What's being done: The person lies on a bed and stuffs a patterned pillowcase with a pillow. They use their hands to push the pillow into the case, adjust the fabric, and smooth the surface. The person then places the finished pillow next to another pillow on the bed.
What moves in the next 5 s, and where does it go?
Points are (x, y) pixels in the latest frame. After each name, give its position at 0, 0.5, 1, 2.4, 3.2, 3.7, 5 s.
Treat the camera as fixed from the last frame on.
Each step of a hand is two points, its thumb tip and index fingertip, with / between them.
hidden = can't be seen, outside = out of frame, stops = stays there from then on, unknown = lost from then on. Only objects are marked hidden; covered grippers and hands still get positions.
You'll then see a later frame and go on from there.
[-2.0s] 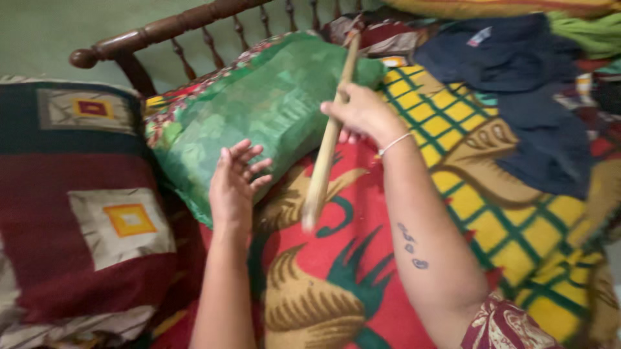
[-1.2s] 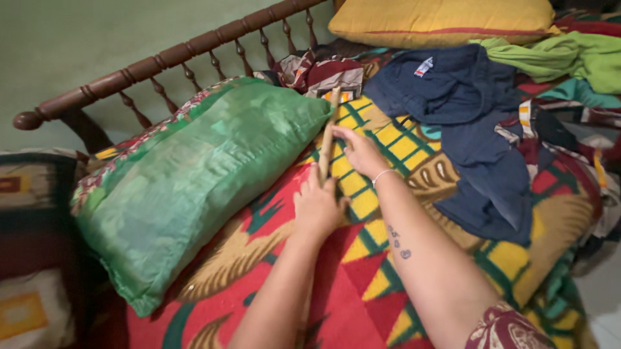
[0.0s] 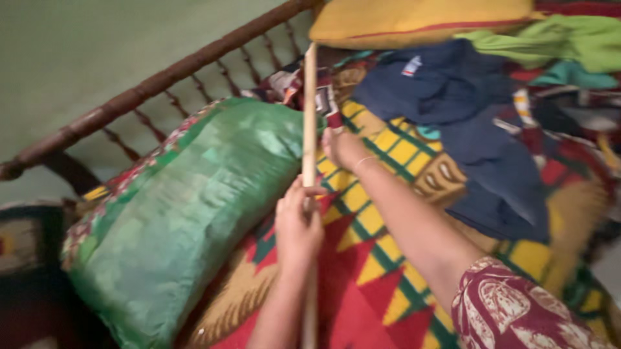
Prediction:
wooden stick: (310, 184) (305, 201) (302, 217) (322, 281) stops
green and floral pillow: (184, 218) (184, 218) (184, 218) (164, 213) (198, 216) (135, 237) (221, 206)
maroon patterned pillowcase: (315, 95) (433, 114) (389, 137) (208, 226) (351, 122) (14, 315) outside
left hand: (313, 206)/(317, 192) (309, 203)/(311, 193) (316, 211)/(309, 197) (138, 263)/(76, 276) (268, 284)/(255, 229) (79, 290)/(97, 284) (112, 342)/(57, 332)
right hand: (325, 141)/(331, 140) (539, 86)/(543, 88) (373, 170)/(379, 143) (221, 244)/(255, 201) (388, 74)/(374, 73) (85, 327)/(65, 262) (223, 239)/(160, 208)

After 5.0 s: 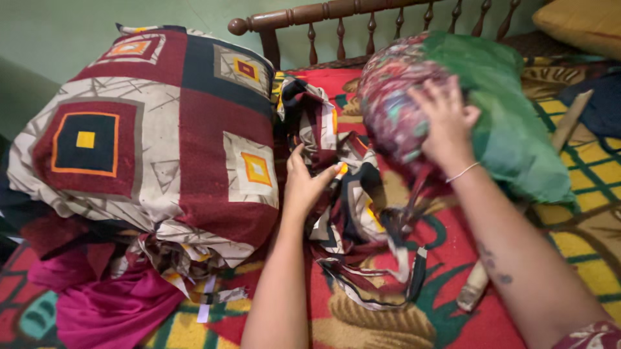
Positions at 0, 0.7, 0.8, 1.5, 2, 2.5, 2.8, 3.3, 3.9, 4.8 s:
green and floral pillow: (461, 111) (506, 91) (502, 99) (516, 103) stops
maroon patterned pillowcase: (340, 174) (347, 158) (349, 158) (355, 143) (361, 158) (373, 161) (362, 182) (432, 148) (339, 114) (357, 114)
left hand: (337, 168)/(298, 145) (337, 177)/(313, 148) (334, 177)/(314, 148) (320, 150)/(310, 132) (325, 148)/(311, 145) (384, 211)/(407, 185) (393, 233)/(417, 219) (364, 148)/(368, 137) (350, 145)/(306, 123) (348, 174)/(337, 164)
right hand: (433, 141)/(411, 93) (535, 123)/(532, 115) (505, 139)/(506, 140) (393, 131)/(395, 128) (391, 148)/(400, 114) (385, 117)/(393, 100) (371, 176)/(373, 144) (578, 56)/outside (373, 105)/(368, 68) (405, 143)/(406, 141)

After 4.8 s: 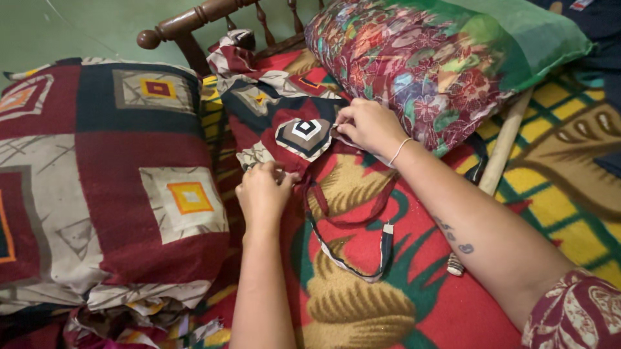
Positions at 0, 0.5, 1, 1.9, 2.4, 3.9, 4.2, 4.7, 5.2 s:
maroon patterned pillowcase: (281, 111) (273, 108) (272, 122) (274, 123) (286, 118) (257, 134) (270, 146) (278, 153) (292, 149)
left hand: (292, 176)/(278, 169) (275, 157)/(273, 151) (224, 149)/(231, 134) (232, 144)/(233, 140) (283, 175)/(270, 163) (310, 175)/(325, 194) (258, 141)/(260, 152) (254, 163)/(249, 143) (265, 154)/(263, 140)
right hand: (339, 128)/(341, 125) (346, 80)/(345, 80) (315, 140)/(315, 134) (327, 132)/(316, 127) (363, 83)/(354, 76) (308, 167)/(274, 150) (322, 205)/(273, 203) (319, 141)/(317, 127) (308, 124)/(291, 118)

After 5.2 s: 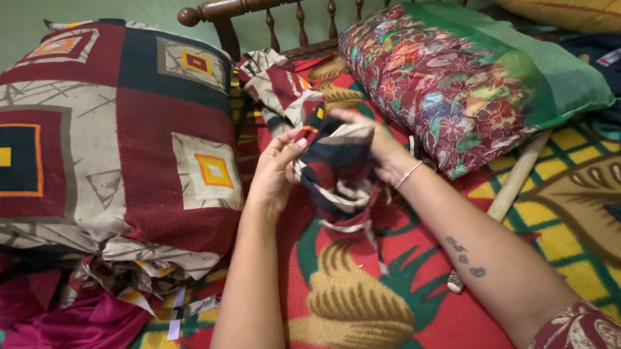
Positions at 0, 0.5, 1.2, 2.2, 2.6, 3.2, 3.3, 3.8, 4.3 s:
maroon patterned pillowcase: (325, 145) (345, 155) (325, 181) (363, 218) (365, 227) (356, 182) (346, 157) (343, 150) (335, 140)
left hand: (300, 145)/(298, 132) (322, 191)/(338, 190) (320, 173)/(285, 140) (315, 161)/(297, 151) (325, 176)/(327, 159) (271, 140)/(250, 116) (260, 130)/(219, 105) (315, 185)/(296, 161) (266, 149)/(271, 135)
right hand: (346, 124)/(329, 116) (436, 77)/(436, 70) (333, 220)/(308, 217) (340, 189)/(339, 196) (335, 153)/(322, 140) (362, 106)/(380, 58) (367, 104)/(403, 32) (365, 174)/(353, 139) (392, 100)/(383, 92)

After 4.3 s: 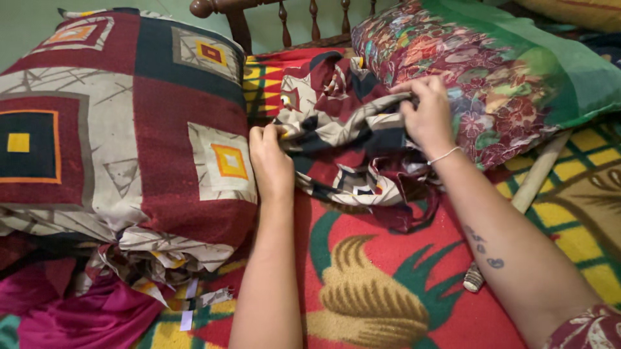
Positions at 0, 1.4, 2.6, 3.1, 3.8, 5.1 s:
maroon patterned pillowcase: (344, 136) (339, 127) (338, 126) (349, 121) (335, 122) (342, 125)
left hand: (274, 144)/(279, 130) (295, 150)/(301, 144) (276, 126)/(280, 126) (282, 121)/(289, 110) (285, 145)/(265, 106) (291, 155)/(304, 132)
right hand: (404, 96)/(395, 88) (351, 158)/(355, 131) (393, 99)/(383, 101) (414, 82)/(396, 88) (347, 136)/(351, 135) (450, 70)/(433, 60)

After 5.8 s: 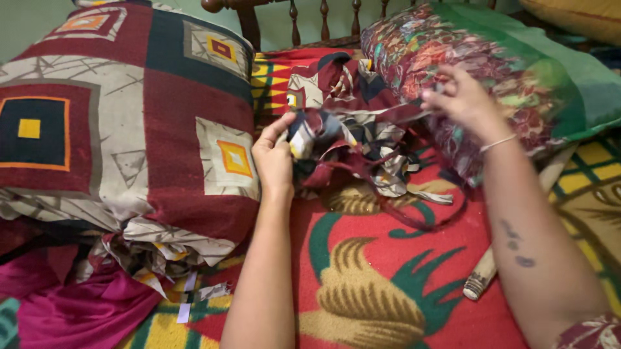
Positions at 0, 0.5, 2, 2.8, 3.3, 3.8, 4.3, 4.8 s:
maroon patterned pillowcase: (346, 126) (337, 123) (339, 127) (340, 123) (336, 117) (346, 122) (344, 116) (342, 116)
left hand: (288, 145)/(291, 115) (280, 139)/(262, 97) (298, 135)/(299, 119) (321, 152)/(292, 134) (293, 124)/(300, 117) (349, 157)/(322, 138) (310, 131)/(314, 113) (272, 113)/(273, 107)
right hand: (427, 86)/(436, 66) (375, 143)/(370, 133) (357, 131)/(360, 131) (411, 94)/(412, 93) (332, 134)/(328, 124) (396, 103)/(386, 113) (381, 113)/(395, 90) (348, 117)/(344, 120)

